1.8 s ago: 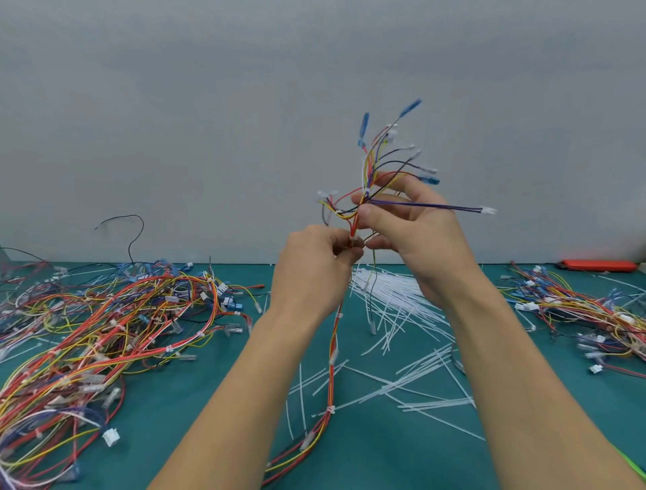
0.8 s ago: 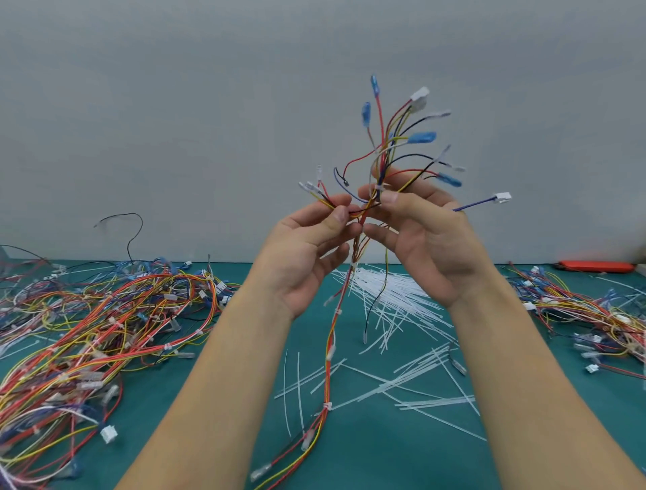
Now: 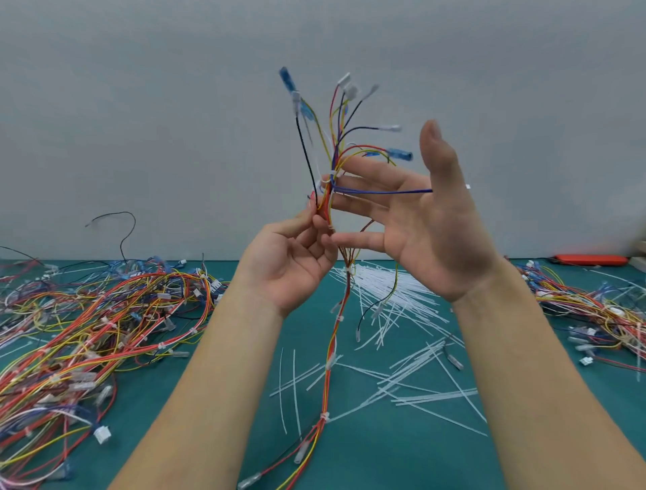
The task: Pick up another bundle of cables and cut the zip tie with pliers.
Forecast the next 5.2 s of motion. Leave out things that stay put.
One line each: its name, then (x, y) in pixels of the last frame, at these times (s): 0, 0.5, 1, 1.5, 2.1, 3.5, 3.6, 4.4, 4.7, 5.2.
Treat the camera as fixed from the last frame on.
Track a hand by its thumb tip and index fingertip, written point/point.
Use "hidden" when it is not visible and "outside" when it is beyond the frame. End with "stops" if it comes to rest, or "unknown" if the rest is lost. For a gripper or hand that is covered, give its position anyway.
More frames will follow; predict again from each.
multicolored wire harness: (346, 258) (339, 250) (338, 245) (348, 179) (344, 221) (291, 205) (289, 204) (306, 184) (288, 156) (289, 162)
left hand: (321, 211)/(327, 203) (295, 199)/(302, 193) (277, 210)/(280, 189) (286, 202)/(288, 203) (335, 219)/(334, 221) (290, 219)/(291, 200) (297, 215)/(281, 203) (296, 178)/(304, 184) (246, 172)/(251, 178) (215, 185)/(211, 196)
right hand: (411, 130)/(341, 174) (375, 205)/(340, 201) (338, 271)/(325, 272) (372, 192)/(334, 187) (390, 225)/(376, 215) (317, 224)/(302, 248) (313, 220)/(302, 243) (351, 225)/(344, 222) (377, 241)/(371, 234) (373, 320)/(345, 303)

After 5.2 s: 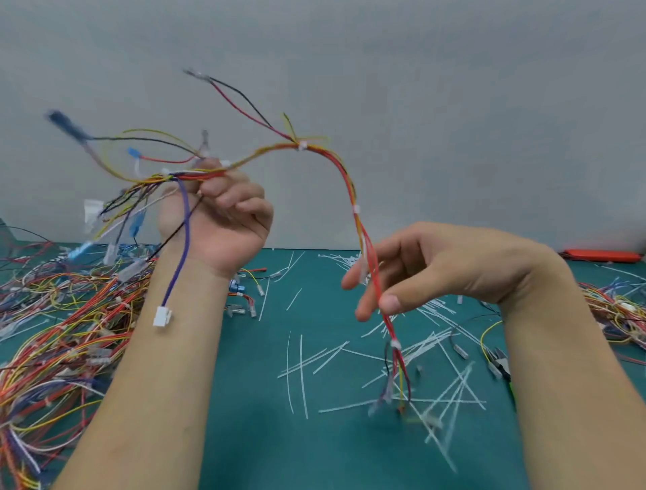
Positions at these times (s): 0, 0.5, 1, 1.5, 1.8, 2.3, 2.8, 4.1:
multicolored wire harness: (302, 147) (346, 206) (375, 199) (416, 205) (411, 225) (423, 234) (410, 211) (340, 174)
left hand: (228, 168)/(224, 179) (271, 185)/(261, 200) (335, 183)/(363, 205) (338, 182)/(308, 141) (374, 227)/(378, 226) (408, 244)/(409, 240) (361, 225)/(361, 237) (365, 151)/(392, 179)
right hand: (382, 304)/(354, 288) (357, 238)/(386, 237) (356, 203)/(341, 202) (386, 201)/(375, 203) (371, 216)/(344, 199) (368, 267)/(349, 261) (354, 199)/(346, 217) (408, 113)/(331, 175)

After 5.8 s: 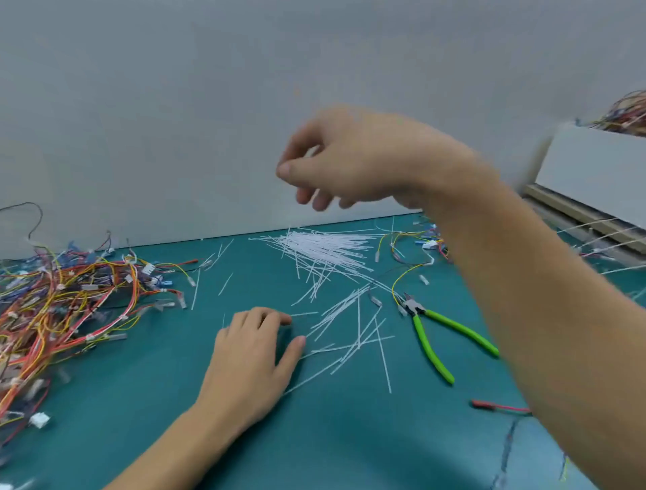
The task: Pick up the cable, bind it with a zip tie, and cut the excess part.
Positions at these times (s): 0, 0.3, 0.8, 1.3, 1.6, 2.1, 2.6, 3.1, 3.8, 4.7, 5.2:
multicolored wire harness: hidden (580, 292) (573, 293) (569, 263) (560, 219) (571, 205) (541, 205) (525, 189) hidden (281, 274) (273, 277)
left hand: (299, 333)/(291, 321) (335, 371)/(325, 320) (322, 354)/(319, 338) (321, 354)/(319, 339) (320, 354)/(320, 339) (321, 354)/(319, 338) (321, 355)/(319, 338) (323, 353)/(320, 335) (376, 367)/(368, 298) (244, 303)/(231, 328) (235, 279)/(236, 276)
right hand: (293, 164)/(295, 181) (533, 235)/(524, 237) (517, 250)/(509, 249) (524, 192)/(527, 190) (540, 141)/(537, 142) (558, 125)/(543, 129) (543, 126)/(533, 125) (513, 85)/(505, 88) unknown

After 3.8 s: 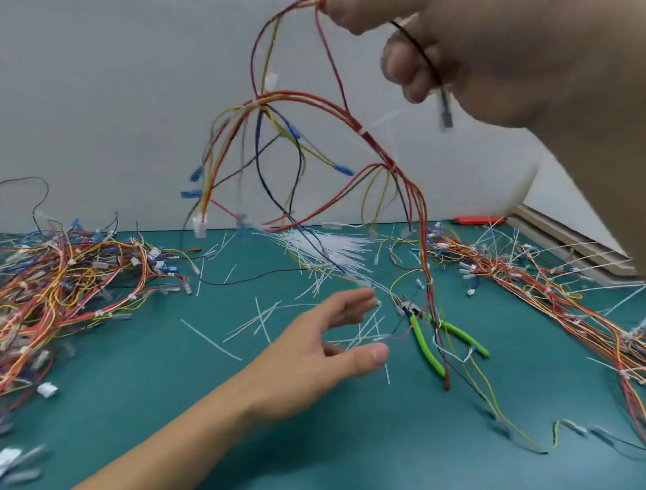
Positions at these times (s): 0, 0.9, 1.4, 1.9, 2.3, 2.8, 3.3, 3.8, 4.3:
multicolored wire harness: hidden (298, 263) (288, 267) (291, 267) (279, 269) (276, 274) (276, 274) (282, 272) (283, 273)
left hand: (384, 352)/(376, 292) (264, 287)/(247, 311) (246, 267)/(247, 264) (245, 262)/(241, 257) (247, 258)/(243, 258) (243, 257)/(249, 265) (249, 266)/(246, 269) (258, 264)/(257, 250) (256, 262)/(253, 253)

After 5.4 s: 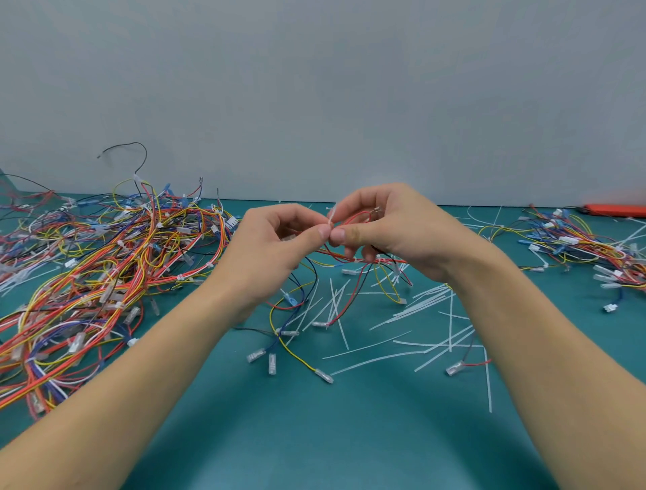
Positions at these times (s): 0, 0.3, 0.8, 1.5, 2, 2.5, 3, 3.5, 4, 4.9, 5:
multicolored wire harness: (378, 260) (386, 261) (406, 272) (406, 275) (404, 274) (408, 273) stops
left hand: (325, 229)/(328, 232) (344, 253)/(341, 265) (370, 274)/(366, 291) (378, 319)/(378, 317) (377, 318)/(385, 310) (373, 305)/(375, 309) (373, 305)/(379, 309) (376, 305)/(378, 309) (366, 295)/(371, 301) (366, 306)/(375, 305) (368, 308)/(375, 308)
right hand: (332, 241)/(332, 227) (348, 251)/(347, 248) (380, 274)/(381, 271) (384, 325)/(376, 324) (389, 326)/(381, 325) (379, 313)/(373, 306) (379, 311)/(370, 311) (377, 314)/(381, 316) (380, 303)/(378, 302) (379, 314)/(379, 315) (379, 316)/(379, 316)

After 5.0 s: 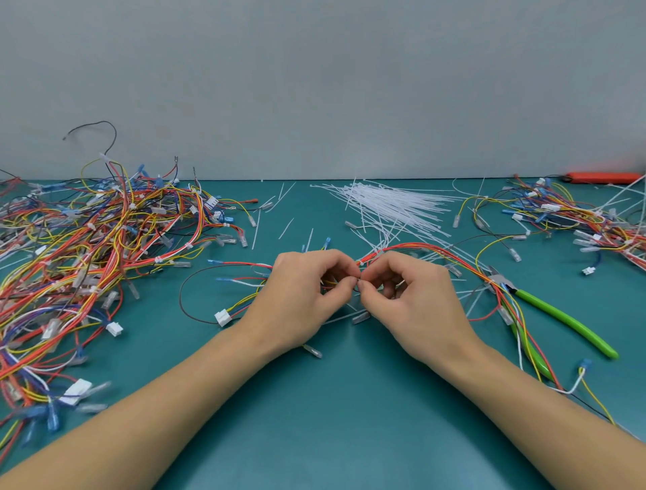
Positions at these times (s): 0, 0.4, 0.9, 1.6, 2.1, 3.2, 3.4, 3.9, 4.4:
left hand: (352, 281)/(359, 280) (354, 275)/(356, 278) (349, 282)/(357, 280) (348, 280)/(359, 278) (346, 268)/(348, 261) (342, 258)/(354, 270) (350, 270)/(358, 273) (351, 278)/(358, 275) (344, 274)/(344, 268)

